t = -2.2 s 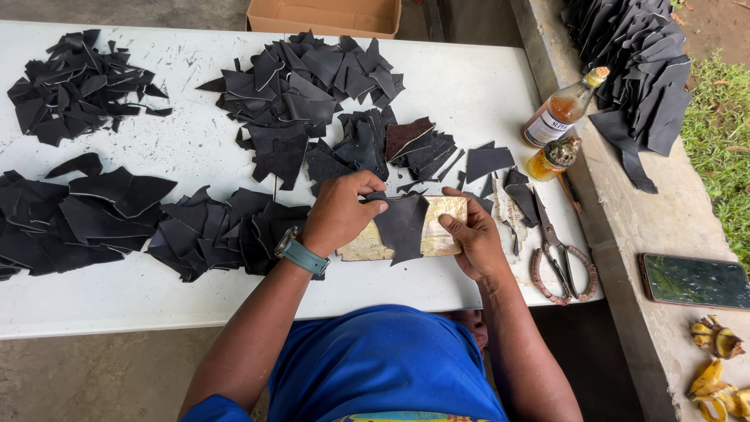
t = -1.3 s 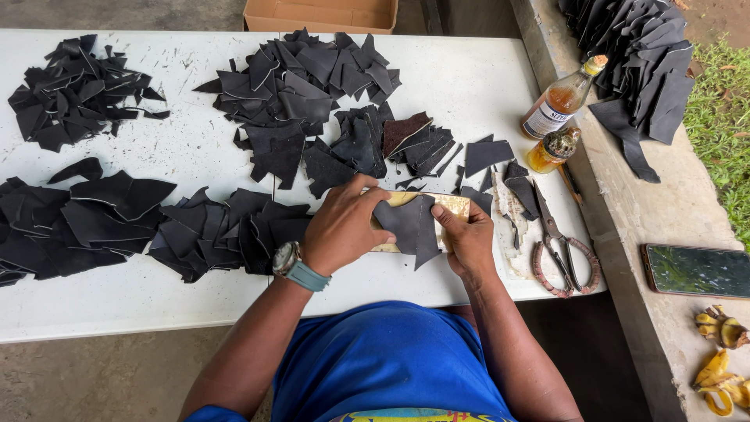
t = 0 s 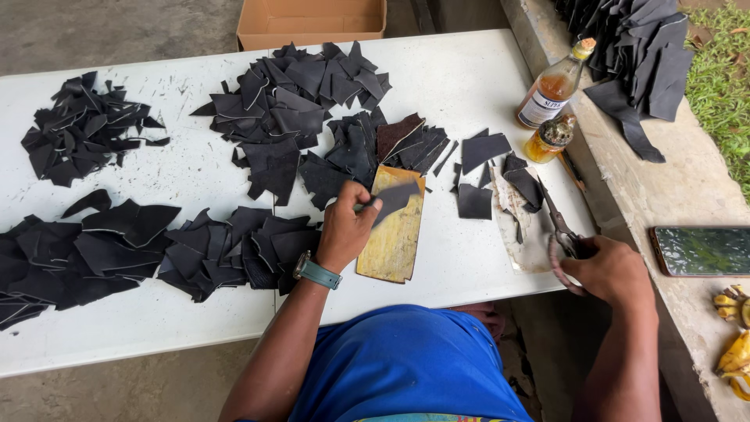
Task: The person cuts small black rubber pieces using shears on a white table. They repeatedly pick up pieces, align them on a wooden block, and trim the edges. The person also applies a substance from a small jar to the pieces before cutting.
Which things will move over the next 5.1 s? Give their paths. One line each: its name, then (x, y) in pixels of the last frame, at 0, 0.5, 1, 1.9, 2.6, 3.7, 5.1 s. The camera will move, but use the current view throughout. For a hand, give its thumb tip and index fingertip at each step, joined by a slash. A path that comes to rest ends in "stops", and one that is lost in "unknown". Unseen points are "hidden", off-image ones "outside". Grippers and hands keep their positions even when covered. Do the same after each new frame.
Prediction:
yellowish rectangular wooden block: (391, 225) (391, 225) (391, 225) (391, 225) (391, 225) (423, 237) (411, 229)
metal shears with wrapped handles: (561, 234) (460, 227) (443, 228) (455, 222) (555, 219) (551, 214) (551, 214)
black rubber piece with pointed corner: (394, 199) (401, 172) (400, 152) (436, 195) (309, 254) (299, 262) (299, 262)
black rubber piece with notched tail: (272, 168) (272, 168) (272, 168) (272, 168) (272, 168) (272, 168) (335, 169)
left hand: (380, 200)/(369, 194) (400, 192)/(393, 147) (403, 182)/(399, 143) (431, 218)/(433, 179) (310, 266)/(316, 224) (409, 278)/(403, 250) (332, 191)/(326, 179)
right hand: (567, 264)/(582, 246) (445, 246)/(443, 251) (424, 244)/(429, 247) (432, 236)/(434, 245) (552, 243)/(575, 220) (505, 271)/(520, 267) (401, 250)/(409, 217)

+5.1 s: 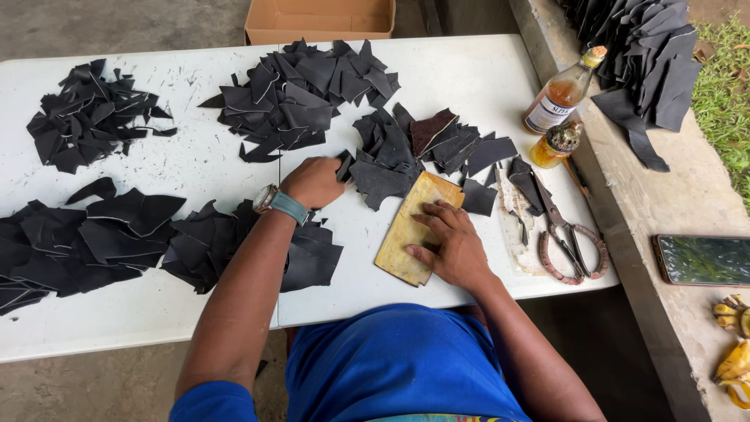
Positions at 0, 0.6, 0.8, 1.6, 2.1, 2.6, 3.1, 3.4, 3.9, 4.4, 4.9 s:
yellowish rectangular wooden block: (418, 229) (416, 222) (416, 222) (410, 226) (430, 239) (430, 237) (401, 241) stops
black rubber piece with notched tail: (343, 165) (352, 167) (321, 141) (438, 189) (444, 214) (402, 197) (377, 191) (367, 200) (365, 201) (372, 203) (377, 208)
jagged black rubber piece: (377, 183) (380, 180) (370, 167) (384, 165) stops
left hand: (339, 187)/(333, 175) (353, 165)/(361, 163) (323, 133)/(330, 134) (407, 272)/(408, 239) (409, 213)/(409, 203) (393, 204)/(388, 189) (377, 212)/(371, 197) (370, 217)/(366, 201) (367, 212)/(371, 197) (369, 212)/(375, 205) (366, 211)/(376, 207)
right hand: (407, 249)/(416, 216) (376, 207)/(384, 160) (372, 191)/(377, 159) (451, 201)/(461, 172) (453, 228)/(457, 219) (467, 244)/(499, 204) (477, 199)/(482, 180) (509, 163)/(512, 152) (504, 125)/(505, 119) (488, 166)/(494, 147) (491, 169)/(491, 133)

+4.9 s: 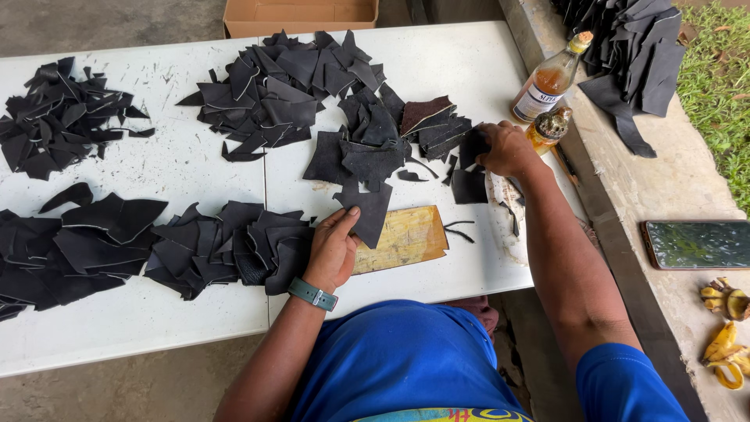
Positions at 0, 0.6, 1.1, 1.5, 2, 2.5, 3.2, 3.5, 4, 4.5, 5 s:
yellowish rectangular wooden block: (395, 239) (395, 239) (395, 239) (395, 239) (395, 239) (395, 239) (395, 239) (395, 239) (401, 239) (535, 152) (451, 199)
black rubber piece with notched tail: (366, 209) (366, 213) (366, 212) (364, 211) (359, 212) (363, 215) (365, 212) (370, 215) (372, 215) (349, 197) (351, 200)
bluish-black four-sided rubber piece: (472, 147) (471, 148) (486, 125) (493, 124) (404, 228) (397, 233) (389, 239) (390, 244) (391, 248) (383, 212) (377, 232)
left hand: (354, 211)/(365, 207) (357, 212)/(360, 205) (357, 213)/(361, 206) (356, 212)/(359, 205) (347, 211)/(351, 200) (352, 210)/(354, 196) (364, 218)/(368, 203) (367, 217)/(375, 205) (369, 224)/(376, 207) (326, 193)/(362, 184) (309, 184)/(362, 186)
right hand: (480, 164)/(479, 128) (475, 166)/(480, 119) (494, 132)/(498, 113) (509, 125)/(507, 112) (415, 236)/(414, 210) (410, 241)/(410, 217) (407, 237)/(404, 226) (405, 248)/(409, 232) (432, 241)/(450, 225) (524, 214)/(512, 194) (503, 236)/(505, 206)

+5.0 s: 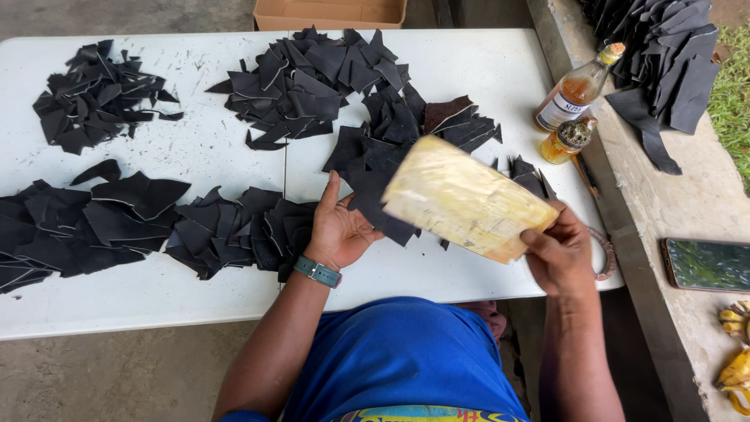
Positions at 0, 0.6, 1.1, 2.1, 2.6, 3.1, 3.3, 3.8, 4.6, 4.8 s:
yellowish rectangular wooden block: (469, 199) (386, 257) (387, 257) (388, 255) (391, 244) (481, 236) (458, 241) (444, 236) (451, 196) (512, 188)
black rubber piece with notched tail: (370, 193) (400, 192) (395, 197) (394, 190) (374, 169) (385, 205) (391, 205) (398, 197) (385, 205) (386, 190)
bluish-black four-sided rubber piece: (396, 223) (439, 249) (437, 249) (418, 192) (407, 162) (392, 245) (388, 253) (391, 246) (397, 236) (395, 226)
left hand: (331, 174)/(382, 180) (362, 189)/(415, 212) (363, 186)/(411, 209) (381, 194)/(409, 210) (357, 181)/(378, 170) (365, 178)/(391, 193) (379, 183)/(404, 192) (392, 229)/(400, 220) (378, 202)/(393, 199) (361, 182)/(389, 181)
right hand: (520, 237)/(524, 208) (436, 223)/(440, 195) (438, 224)/(434, 197) (434, 215)/(434, 189) (408, 259)/(412, 222) (496, 236)/(487, 205) (466, 230)/(452, 207) (445, 229)/(442, 191) (469, 197)/(468, 180) (503, 206)/(499, 188)

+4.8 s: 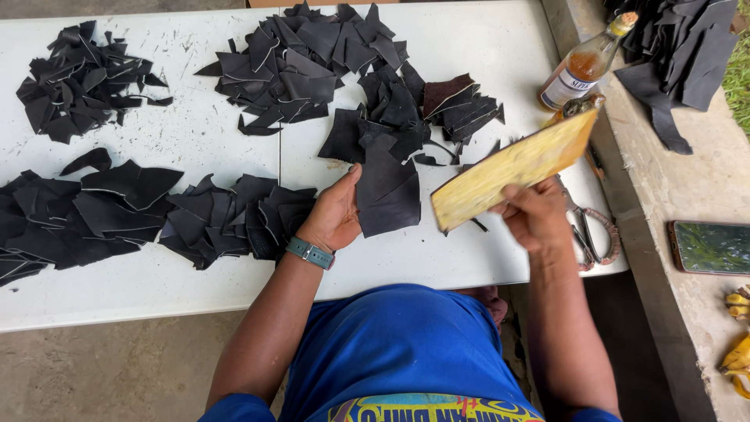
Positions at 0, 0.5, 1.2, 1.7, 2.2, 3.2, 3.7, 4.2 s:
yellowish rectangular wooden block: (513, 170) (433, 184) (423, 178) (437, 191) (430, 190) (418, 191) (419, 192) (488, 216)
black rubber piece with notched tail: (382, 173) (377, 148) (371, 146) (389, 170) (383, 154) (372, 155) (372, 155) (376, 168)
bluish-black four-sided rubber piece: (393, 211) (372, 225) (381, 223) (378, 227) (375, 231) (371, 228) (371, 229) (385, 207)
left hand: (356, 165)/(385, 164) (365, 176)/(386, 168) (373, 183)/(379, 170) (379, 198)/(391, 183) (384, 195)/(393, 185) (373, 190)/(378, 179) (374, 192)/(378, 182) (348, 163)/(373, 161)
right hand: (504, 189)/(500, 170) (434, 203)/(434, 187) (464, 177)/(465, 159) (467, 193)/(478, 187) (464, 193)/(465, 173) (468, 184)/(466, 170) (464, 191)/(466, 167) (517, 174)/(511, 162)

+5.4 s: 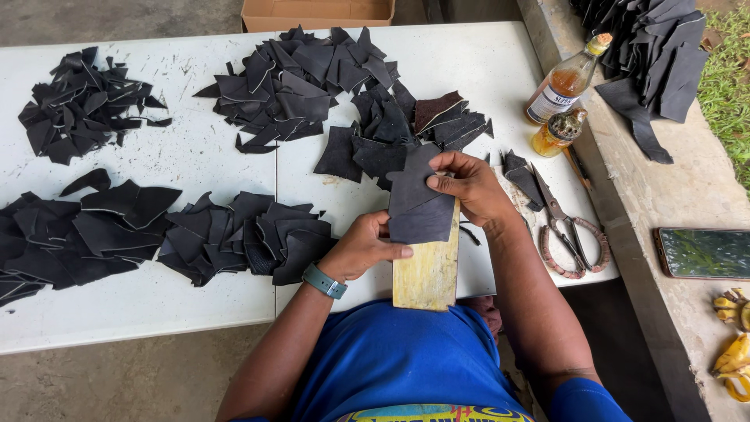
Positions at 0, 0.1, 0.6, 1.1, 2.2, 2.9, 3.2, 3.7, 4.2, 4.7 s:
yellowish rectangular wooden block: (425, 252) (426, 250) (418, 218) (404, 213) (420, 204) (408, 177) (407, 179) (413, 182) (402, 185) (403, 186)
black rubber piece with notched tail: (414, 182) (415, 180) (385, 168) (366, 178) (428, 232) (410, 202) (411, 203) (414, 202) (406, 208) (406, 209)
bluish-black four-sided rubber piece: (423, 220) (424, 221) (404, 203) (396, 201) (426, 197) (402, 165) (403, 166) (409, 172) (398, 172) (399, 174)
left hand: (410, 252)/(414, 224) (410, 259)/(416, 221) (404, 236)/(400, 198) (377, 207)/(379, 177) (383, 212)/(386, 183) (376, 199)/(365, 171) (378, 201)/(368, 170) (335, 171)/(360, 167) (370, 189)/(370, 183) (370, 186)/(373, 183)
right hand: (431, 179)/(430, 163) (432, 178)/(431, 163) (449, 147)/(448, 141) (405, 214)/(425, 208) (437, 187)/(435, 156) (445, 205)/(480, 158) (440, 202)/(467, 164) (442, 205)/(460, 171) (435, 209)/(445, 173) (430, 213)/(448, 170)

